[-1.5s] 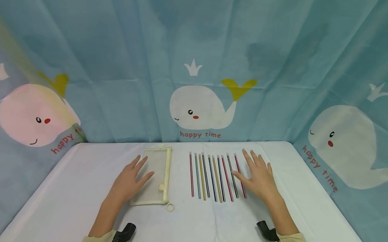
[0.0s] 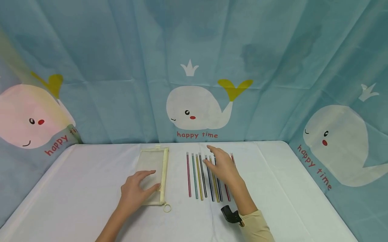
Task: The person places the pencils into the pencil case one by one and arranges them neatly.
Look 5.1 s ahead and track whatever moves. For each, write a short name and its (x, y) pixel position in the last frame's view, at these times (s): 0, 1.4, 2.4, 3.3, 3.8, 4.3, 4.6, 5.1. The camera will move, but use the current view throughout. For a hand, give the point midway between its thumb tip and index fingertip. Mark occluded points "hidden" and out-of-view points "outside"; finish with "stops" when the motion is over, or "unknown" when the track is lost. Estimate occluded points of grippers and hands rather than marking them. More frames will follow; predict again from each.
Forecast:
left hand: (153, 179) (159, 190) (156, 189) (155, 189) (157, 189) stops
right hand: (202, 154) (181, 157) (180, 164) (179, 168) (180, 168) (181, 167) (180, 165) (176, 166)

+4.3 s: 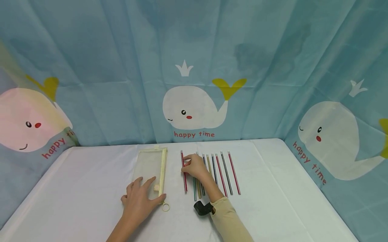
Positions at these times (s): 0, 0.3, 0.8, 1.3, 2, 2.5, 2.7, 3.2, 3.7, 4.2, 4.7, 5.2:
red striped pencil: (184, 172) (183, 171) (181, 172) (179, 172) (174, 174) (170, 174) (169, 173) (165, 172) (162, 172) (160, 171) (153, 171) (138, 172)
right hand: (178, 166) (177, 165) (174, 166) (172, 167) (167, 170) (163, 169) (161, 169) (158, 168) (156, 167) (155, 168) (155, 167) (161, 165)

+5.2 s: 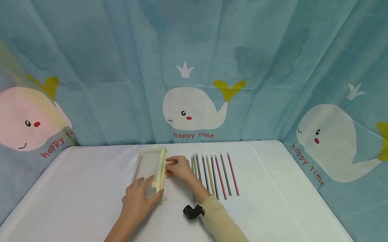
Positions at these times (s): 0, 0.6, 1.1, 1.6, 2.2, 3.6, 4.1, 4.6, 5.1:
teal striped pencil: (193, 177) (193, 177) (193, 177) (193, 177) (190, 179) (187, 179) (186, 178) (185, 176) (182, 177)
right hand: (160, 166) (176, 162) (182, 162) (184, 163) (181, 166) (179, 170) (179, 168) (178, 166) (174, 167)

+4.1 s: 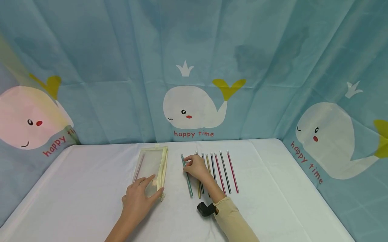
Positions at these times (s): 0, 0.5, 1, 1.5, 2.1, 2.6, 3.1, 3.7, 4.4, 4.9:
teal striped pencil: (187, 175) (186, 174) (182, 175) (179, 175) (174, 175) (170, 175) (166, 175) (163, 174) (159, 173) (140, 171)
right hand: (179, 166) (178, 164) (175, 165) (172, 166) (167, 165) (162, 164) (159, 163) stops

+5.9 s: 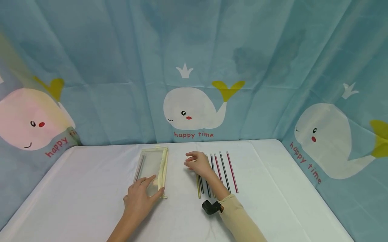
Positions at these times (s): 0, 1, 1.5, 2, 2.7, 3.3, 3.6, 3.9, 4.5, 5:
yellow striped pencil: (198, 178) (198, 178) (196, 177) (195, 178) (193, 178) stops
right hand: (181, 160) (188, 161) (187, 162) (184, 163) (182, 168) (182, 169) (182, 169) (183, 168) stops

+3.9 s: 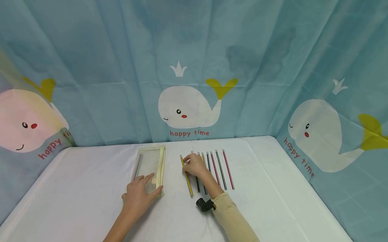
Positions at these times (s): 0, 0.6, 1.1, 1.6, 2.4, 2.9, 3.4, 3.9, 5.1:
yellow striped pencil: (187, 176) (187, 176) (186, 175) (185, 174) (183, 171) (180, 172) (176, 173) (172, 173) (163, 173)
right hand: (179, 166) (178, 166) (178, 164) (178, 164) (176, 159) (172, 161) (168, 163) (164, 163) (157, 161)

